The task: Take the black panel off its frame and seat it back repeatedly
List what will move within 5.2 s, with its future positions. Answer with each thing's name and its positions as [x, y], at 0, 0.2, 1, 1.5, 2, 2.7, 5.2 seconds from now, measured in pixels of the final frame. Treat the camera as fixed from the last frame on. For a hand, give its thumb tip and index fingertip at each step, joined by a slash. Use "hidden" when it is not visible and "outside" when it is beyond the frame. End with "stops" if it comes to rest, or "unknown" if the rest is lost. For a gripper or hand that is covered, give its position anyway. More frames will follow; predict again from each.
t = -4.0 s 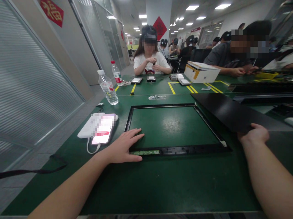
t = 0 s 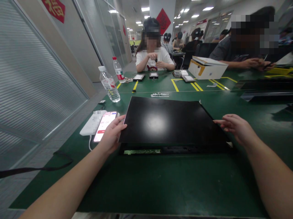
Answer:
left hand: [129, 125]/[128, 116] [130, 126]/[129, 116] [131, 127]/[132, 118] [135, 130]/[132, 117] [135, 130]/[132, 117] [136, 130]/[133, 116] [133, 130]/[133, 121]
right hand: [220, 118]/[225, 118] [220, 118]/[224, 118] [213, 120]/[216, 121] [212, 121]/[212, 121] [212, 122]/[211, 121] [212, 121]/[210, 121] [218, 128]/[211, 124]

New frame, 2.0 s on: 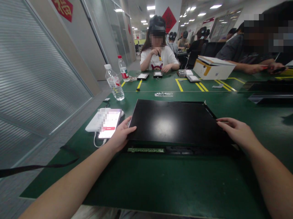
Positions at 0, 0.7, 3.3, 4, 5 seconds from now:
left hand: [139, 128]/[136, 115] [140, 128]/[137, 115] [137, 128]/[136, 119] [137, 130]/[137, 121] [138, 124]/[135, 112]
right hand: [217, 123]/[216, 122] [218, 122]/[216, 122] [223, 130]/[216, 125] stops

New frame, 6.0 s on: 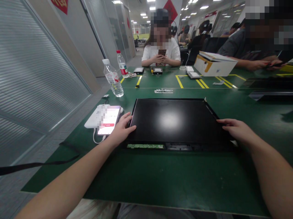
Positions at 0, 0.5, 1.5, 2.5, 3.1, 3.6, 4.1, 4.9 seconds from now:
left hand: [135, 126]/[136, 117] [136, 128]/[136, 119] [139, 141]/[147, 133] [138, 140]/[149, 136] [139, 140]/[147, 132] [132, 126]/[134, 120] [130, 126]/[135, 122] [131, 126]/[135, 126]

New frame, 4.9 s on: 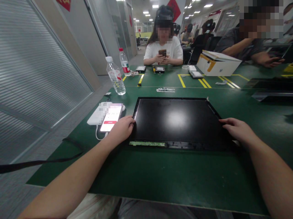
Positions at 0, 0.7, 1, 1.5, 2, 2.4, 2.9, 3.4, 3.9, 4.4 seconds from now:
left hand: [132, 123]/[136, 124] [132, 123]/[137, 124] [132, 123]/[137, 123] [133, 123]/[138, 118] [132, 123]/[138, 119] [132, 123]/[137, 119] [132, 122]/[137, 118] [132, 123]/[136, 118] [133, 123]/[134, 117] [132, 121]/[136, 118]

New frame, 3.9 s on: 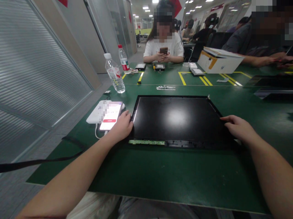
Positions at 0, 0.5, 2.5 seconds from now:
left hand: [132, 121]/[133, 115] [132, 120]/[136, 116] [139, 118]/[140, 107]

